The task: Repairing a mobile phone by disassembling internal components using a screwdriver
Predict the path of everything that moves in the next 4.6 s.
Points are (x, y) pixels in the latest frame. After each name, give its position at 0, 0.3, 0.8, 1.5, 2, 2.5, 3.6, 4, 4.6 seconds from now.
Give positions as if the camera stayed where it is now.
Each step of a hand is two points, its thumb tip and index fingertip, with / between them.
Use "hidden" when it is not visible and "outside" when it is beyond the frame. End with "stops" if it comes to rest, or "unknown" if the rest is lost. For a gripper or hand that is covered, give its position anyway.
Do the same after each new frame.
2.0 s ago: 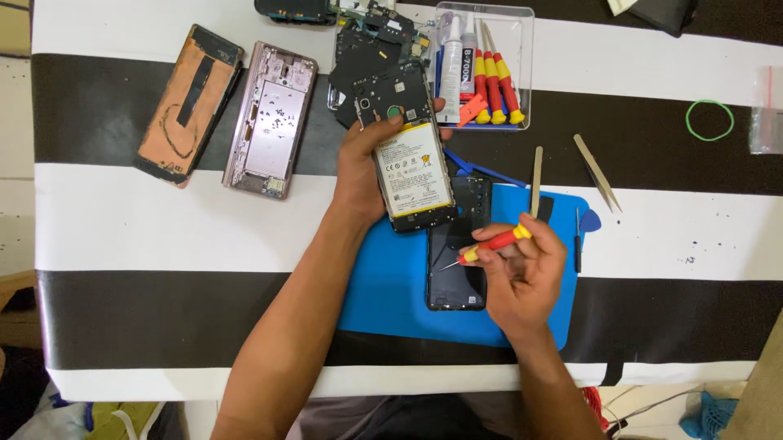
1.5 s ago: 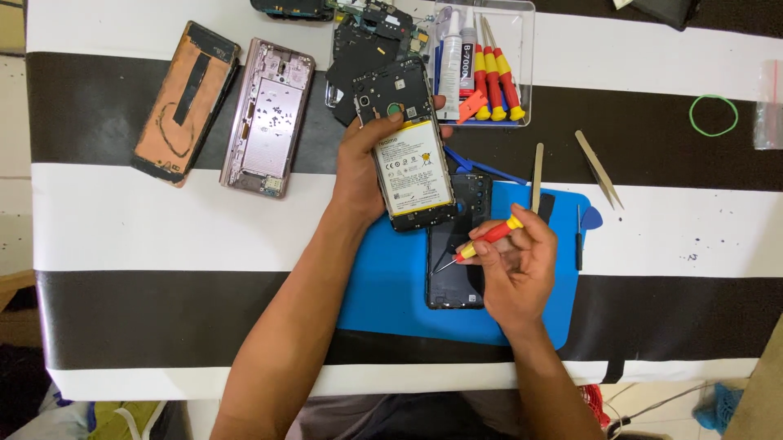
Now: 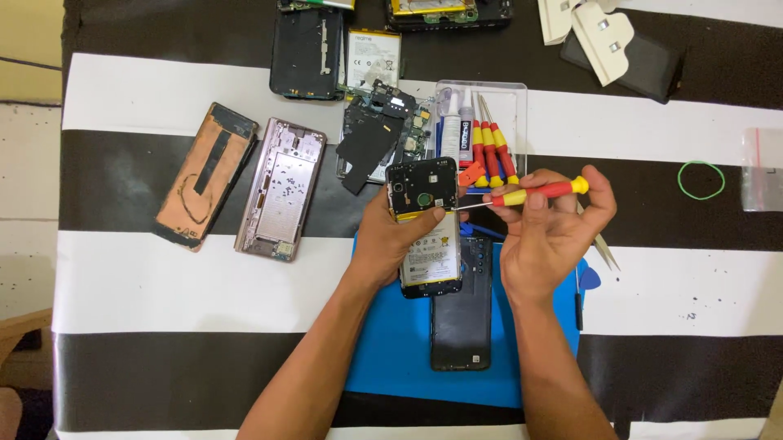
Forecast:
red and yellow screwdriver: (529, 196) (522, 192) (515, 190) (518, 191) (526, 195) (533, 198) (524, 215) (518, 221) (502, 227)
left hand: (443, 213)/(430, 189) (451, 213)/(438, 188) (451, 214)/(436, 190) (448, 210)/(435, 201) (460, 207)/(442, 192) (454, 206)/(444, 186) (449, 214)/(433, 199) stops
right hand: (535, 193)/(585, 173) (536, 192)/(576, 170) (532, 190)/(569, 168) (531, 191)/(570, 167) (541, 195)/(579, 171) (548, 198)/(587, 173) (530, 217)/(595, 206) (522, 223)/(588, 216) (486, 229)/(553, 228)

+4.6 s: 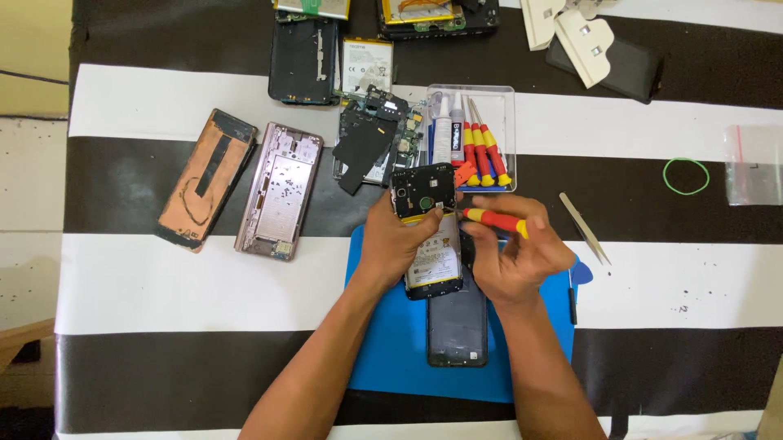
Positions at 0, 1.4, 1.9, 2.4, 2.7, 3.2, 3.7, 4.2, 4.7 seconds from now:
right hand: (476, 222)/(537, 216) (471, 223)/(506, 207) (479, 218)/(528, 210) (472, 220)/(518, 205) (473, 225)/(528, 206) (478, 214)/(516, 200) (480, 215)/(519, 210) stops

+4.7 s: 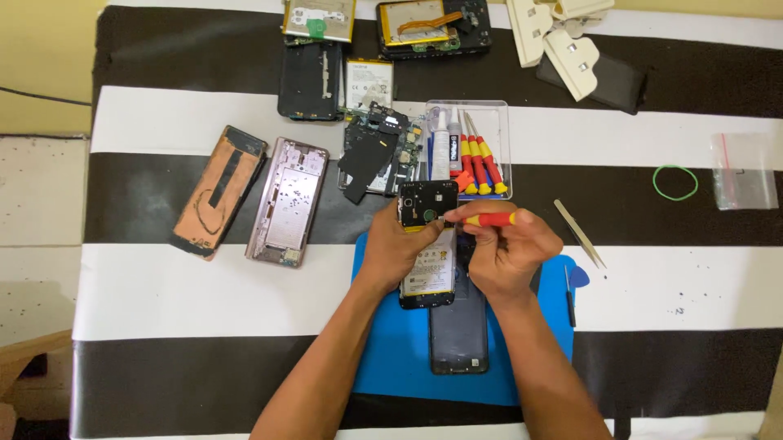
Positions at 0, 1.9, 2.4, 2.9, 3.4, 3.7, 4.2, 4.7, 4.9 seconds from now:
opened phone with exposed battery: (427, 243) (417, 232) (419, 229) (420, 231) (420, 259) (418, 249) (424, 256) stops
red and yellow screwdriver: (487, 220) hidden hidden hidden (545, 238) (530, 247) (545, 251) (524, 250) (531, 245)
left hand: (442, 225)/(430, 214) (435, 201)/(426, 192) (436, 203)/(428, 193) (433, 205)/(425, 196) (441, 231)/(444, 218) (425, 225)/(427, 207) (414, 232)/(430, 202) (416, 227)/(435, 202) (412, 216)/(436, 199)
right hand: (478, 224)/(516, 214) (265, 431)/(262, 427) unknown

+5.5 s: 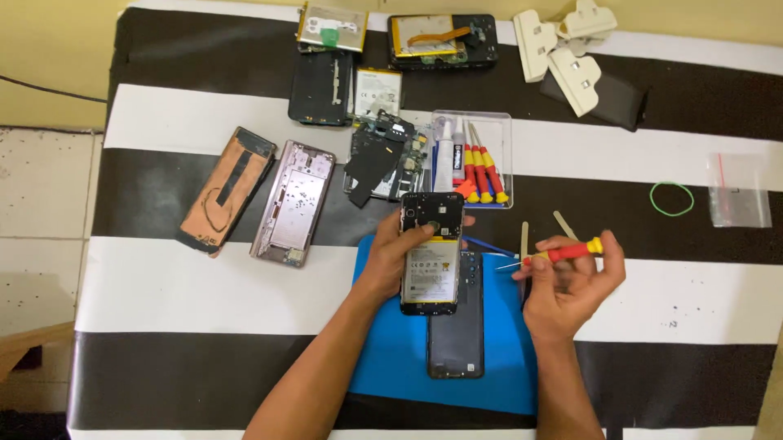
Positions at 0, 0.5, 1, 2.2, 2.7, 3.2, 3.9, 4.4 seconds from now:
opened phone with exposed battery: (431, 253) (436, 263) (437, 262) (438, 274) (438, 269) (419, 263) (429, 261) (429, 262)
red and yellow screwdriver: (555, 255) (569, 216) (510, 222) (499, 229) (511, 235) (528, 211) (517, 208) (518, 210)
left hand: (439, 231)/(449, 207) (451, 227)/(458, 214) (449, 228)/(448, 225) (437, 241)/(441, 242) (432, 241)/(429, 241) (424, 226)/(428, 210) (440, 229)/(445, 216) (440, 229)/(447, 215)
right hand: (541, 254)/(606, 235) (546, 215)/(640, 193) (492, 221)/(568, 215) (488, 230)/(516, 222) (497, 238)/(573, 238) (513, 208)/(580, 188) (503, 208)/(561, 184) (503, 210)/(562, 185)

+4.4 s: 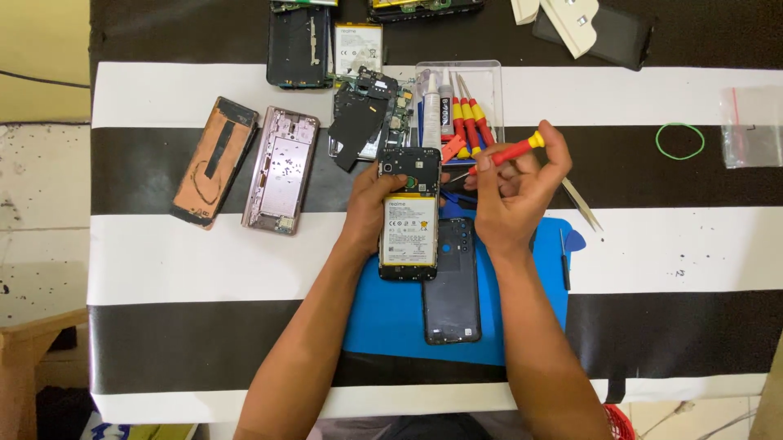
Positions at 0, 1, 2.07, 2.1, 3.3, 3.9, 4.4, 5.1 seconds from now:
red and yellow screwdriver: (503, 156) (505, 158) (509, 158) (509, 158) (509, 158) (510, 157) (516, 156) (495, 179)
left hand: (417, 178)/(426, 164) (412, 182)/(417, 172) (408, 184)/(414, 172) (409, 183)/(414, 172) (390, 144)/(432, 162) (400, 151)/(434, 158) (396, 147)/(434, 158) (378, 140)/(411, 142)
right hand: (488, 158)/(547, 125) (496, 159)/(558, 126) (501, 160)/(562, 127) (501, 159)/(562, 127) (501, 157)/(561, 125) (503, 156)/(561, 125) (510, 152)/(569, 122) (492, 178)/(516, 131)

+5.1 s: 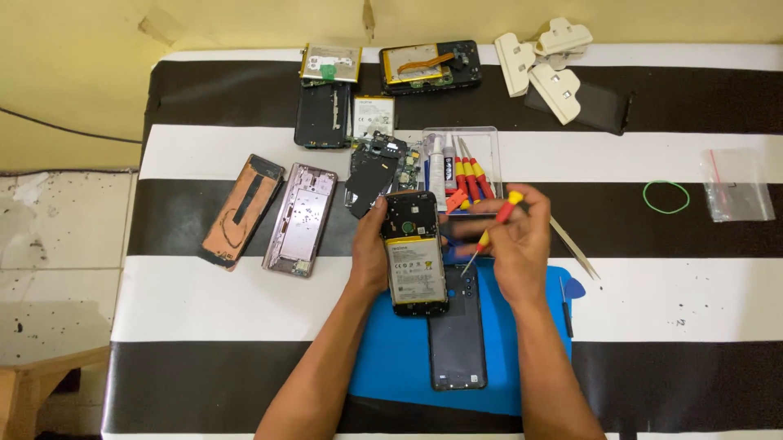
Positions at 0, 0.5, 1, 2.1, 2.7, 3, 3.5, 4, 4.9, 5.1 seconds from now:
opened phone with exposed battery: (415, 254) (416, 259) (425, 260) (412, 235) (407, 229) (404, 229) (416, 234) (418, 232) (381, 226) (377, 221)
red and yellow screwdriver: (493, 229) (459, 251) (469, 254) (504, 243) (521, 343) (529, 349) (515, 355) (527, 338) (462, 321) (449, 303)
black phone back cover: (456, 326) (456, 326) (456, 326) (456, 326) (456, 326) (456, 326) (456, 326) (456, 326) (418, 307) (404, 302)
left hand: (388, 194)/(417, 195) (379, 191)/(419, 178) (385, 203)/(426, 188) (407, 225)/(427, 201) (384, 215)/(428, 206) (374, 206)/(435, 197) (387, 208)/(445, 206) (398, 227)/(440, 205) (351, 221)/(408, 195) (347, 220)/(414, 192)
right hand: (490, 227)/(510, 186) (450, 248)/(437, 254) (444, 245)/(443, 257) (483, 247)/(481, 240) (519, 332)/(530, 295) (530, 329)/(534, 295) (518, 333)/(516, 305) (510, 337)/(520, 324) (437, 313)/(447, 314) (425, 304)/(435, 310)

